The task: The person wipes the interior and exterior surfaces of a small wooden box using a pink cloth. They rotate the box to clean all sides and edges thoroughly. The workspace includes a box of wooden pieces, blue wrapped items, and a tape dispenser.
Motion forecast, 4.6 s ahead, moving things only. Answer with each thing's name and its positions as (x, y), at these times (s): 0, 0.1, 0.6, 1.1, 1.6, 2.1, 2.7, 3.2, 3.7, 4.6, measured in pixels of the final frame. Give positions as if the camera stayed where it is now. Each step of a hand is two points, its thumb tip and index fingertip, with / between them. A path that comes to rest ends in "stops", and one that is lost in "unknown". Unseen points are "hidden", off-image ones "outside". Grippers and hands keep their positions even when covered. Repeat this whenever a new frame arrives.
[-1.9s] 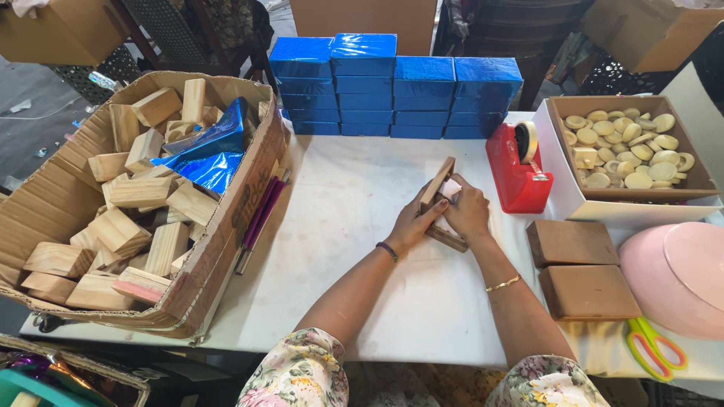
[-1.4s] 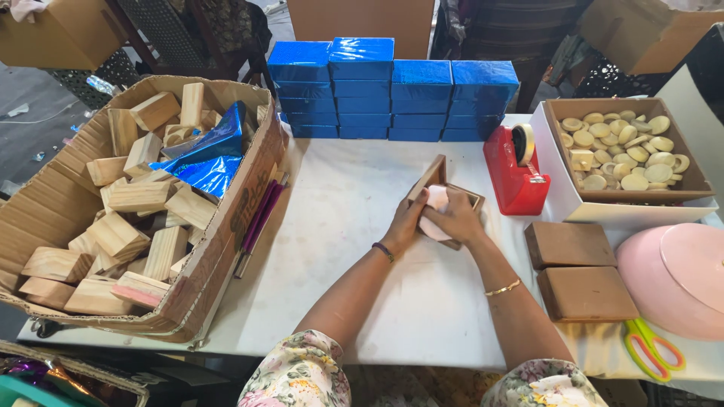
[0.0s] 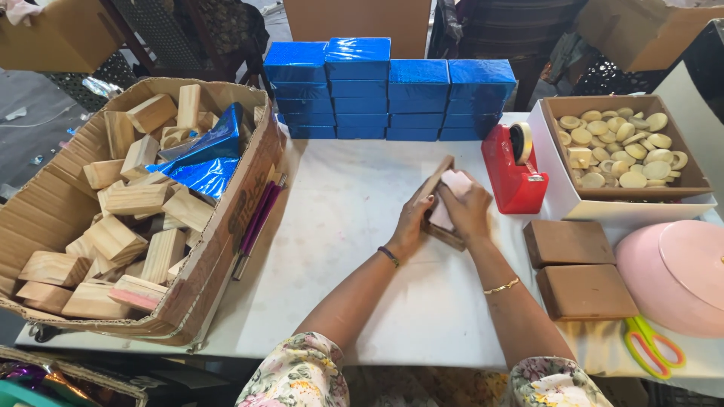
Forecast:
small hinged wooden box: (448, 207) (447, 197) (455, 201) (448, 193) (453, 195) (452, 194) (442, 193) (441, 195) (438, 186) (436, 192)
pink cloth: (450, 197) (442, 204) (451, 193) (432, 202) (447, 195) (443, 168) (423, 233) (448, 223) (443, 217) (425, 197)
left hand: (431, 194)/(440, 173) (427, 191)/(435, 169) (433, 197)/(439, 171) (421, 188)/(430, 172) (436, 199)/(432, 173) (434, 194)/(434, 170) (427, 198)/(420, 166) (389, 139)/(388, 120) unknown
right hand: (440, 185)/(449, 172) (432, 196)/(435, 182) (449, 179)/(446, 180) (439, 206)/(425, 187) (435, 198)/(442, 183) (437, 197)/(439, 170) (423, 208)/(423, 207) (436, 188)/(439, 174) (436, 178)/(436, 164) (421, 205)/(421, 175)

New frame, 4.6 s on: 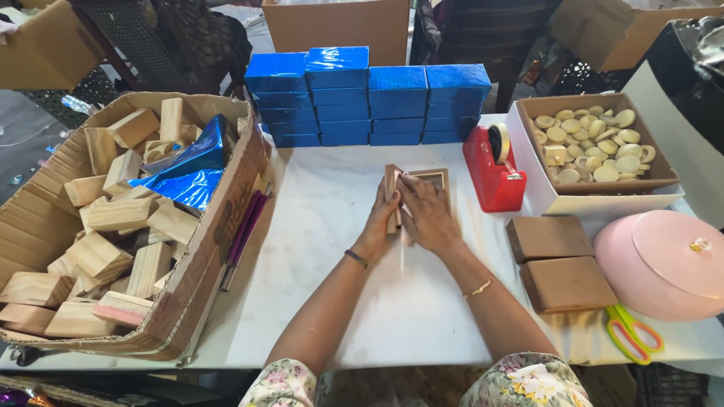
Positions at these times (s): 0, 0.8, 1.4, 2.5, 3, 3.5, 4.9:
pink cloth: (404, 203) (399, 242) (407, 233) (406, 195) (399, 224) (410, 191) (407, 193)
left hand: (395, 192)/(396, 170) (397, 194)/(389, 173) (394, 193)/(388, 172) (398, 199)/(399, 179) (391, 197)/(381, 175) (408, 204)/(394, 177) (401, 199)/(394, 181)
right hand: (401, 212)/(399, 182) (395, 218)/(402, 226) (411, 199)/(402, 197) (410, 214)/(408, 187) (398, 216)/(401, 227) (413, 190)/(404, 192) (410, 205)/(402, 189)

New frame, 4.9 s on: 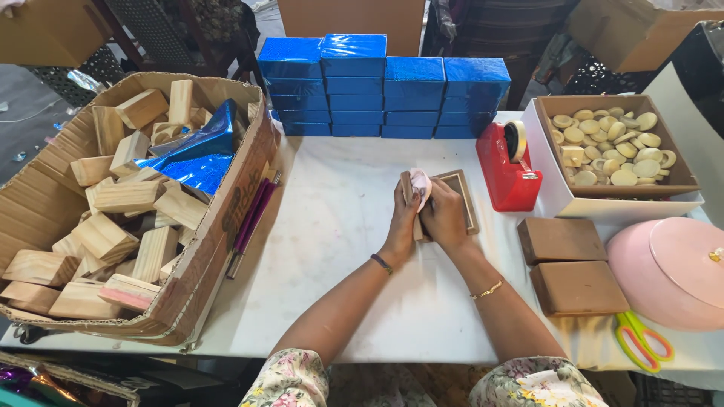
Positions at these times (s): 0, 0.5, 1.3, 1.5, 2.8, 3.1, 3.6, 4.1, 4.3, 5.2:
small hinged wooden box: (437, 203) (419, 196) (421, 199) (437, 210) (415, 197) (430, 205) (413, 197) (434, 210) (412, 196) (408, 194)
pink cloth: (421, 187) (403, 203) (406, 198) (430, 192) (405, 207) (409, 182) (402, 209) (427, 190) (400, 210) (405, 218)
left hand: (414, 192)/(407, 174) (392, 182)/(390, 170) (398, 185)/(394, 171) (423, 199)/(414, 176) (403, 188)/(394, 167) (406, 192)/(400, 174) (394, 186)/(389, 167) (417, 196)/(412, 175) (387, 183)/(389, 170) (395, 187)/(385, 163)
right hand: (423, 199)/(416, 182) (407, 204)/(402, 202) (406, 212)/(402, 198) (426, 199)/(426, 179) (404, 217)/(402, 200) (420, 207)/(408, 190) (404, 213)/(398, 196) (425, 204)/(422, 192) (403, 215)/(400, 206) (401, 214)/(396, 209)

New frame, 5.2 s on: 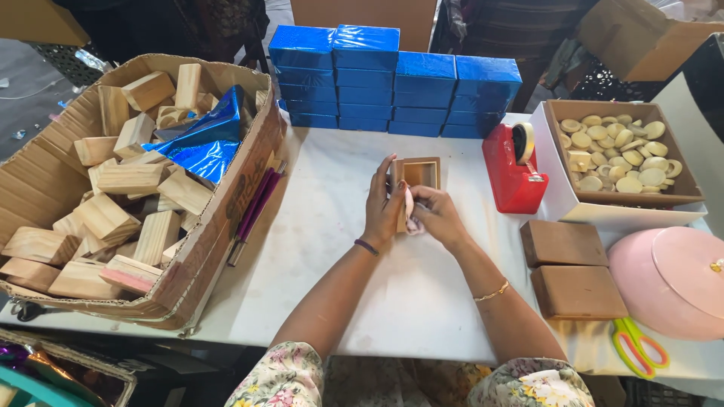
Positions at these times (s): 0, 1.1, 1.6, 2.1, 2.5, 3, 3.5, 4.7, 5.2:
small hinged wooden box: (415, 189) (439, 203) (424, 191) (434, 199) (419, 192) (436, 199) (418, 195) (414, 198) (435, 208)
pink cloth: (411, 213) (415, 184) (415, 210) (410, 195) (405, 215) (422, 194) (397, 205) (396, 198) (424, 190)
left hand: (403, 181)/(393, 156) (404, 191)/(409, 167) (412, 196)/(400, 163) (399, 186)/(401, 170) (391, 182)/(392, 163) (413, 194)/(411, 171) (380, 178)/(389, 169) (381, 172)/(390, 168) (415, 190)/(417, 172)
right hand: (407, 209)/(401, 203) (420, 198)/(413, 183) (416, 197)/(403, 192) (404, 206)/(401, 199) (401, 208)/(402, 209) (420, 193)/(409, 188) (400, 202)/(396, 201) (402, 215)/(399, 205) (422, 201)/(420, 175)

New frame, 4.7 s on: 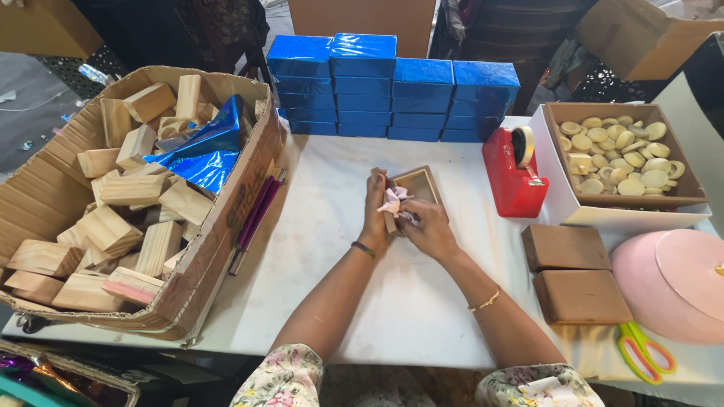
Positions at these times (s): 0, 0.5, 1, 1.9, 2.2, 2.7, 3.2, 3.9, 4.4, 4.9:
small hinged wooden box: (413, 200) (433, 210) (405, 193) (433, 212) (436, 211) (419, 202) (418, 199) (420, 200) (426, 201) (436, 201)
pink cloth: (395, 201) (422, 192) (400, 206) (458, 179) (476, 169) (441, 194) (427, 195) (452, 186) (458, 182) (416, 204)
left hand: (380, 176)/(388, 171) (412, 193)/(415, 175) (388, 185)/(385, 165) (425, 208)/(409, 193) (434, 229)/(427, 196) (429, 225)/(429, 202) (424, 215)/(426, 199) (432, 224)/(436, 210) (440, 225)/(446, 211) (420, 197)/(422, 190)
right hand: (401, 217)/(397, 208) (420, 203)/(418, 177) (399, 205)/(390, 202) (438, 184)/(458, 175) (467, 175)/(475, 163) (439, 197)/(432, 188) (430, 204)/(423, 190) (439, 200)/(445, 196) (459, 185)/(464, 190) (420, 210)/(417, 198)

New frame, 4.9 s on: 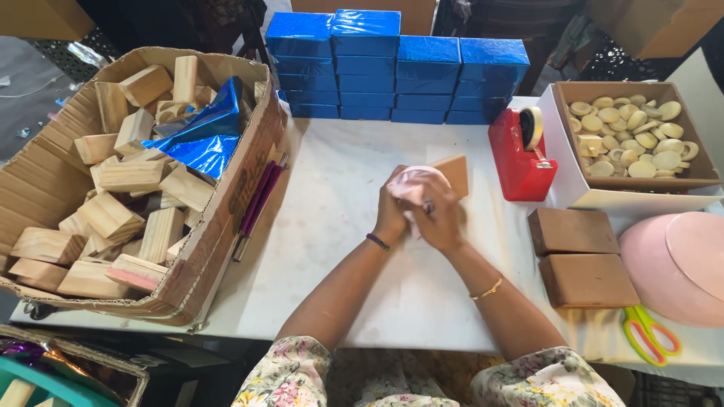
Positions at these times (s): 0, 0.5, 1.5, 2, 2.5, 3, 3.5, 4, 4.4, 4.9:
pink cloth: (414, 190) (408, 203) (404, 202) (407, 199) (410, 199) (427, 183) (423, 187) (433, 191) (418, 198) (455, 178)
left hand: (419, 183)/(421, 175) (392, 168)/(408, 166) (385, 165)/(404, 164) (383, 163)/(404, 164) (386, 163)/(406, 162) (384, 163)/(406, 162) (391, 164)/(412, 162) (397, 167)/(417, 163) (402, 168)/(415, 165) (437, 231)/(434, 183)
right hand: (419, 196)/(415, 183) (404, 202)/(403, 169) (408, 202)/(406, 164) (415, 197)/(416, 162) (419, 193)/(413, 164) (428, 183)/(423, 156) (423, 185)/(422, 156) (433, 178)/(433, 163) (418, 182)/(421, 169) (459, 161)/(460, 161)

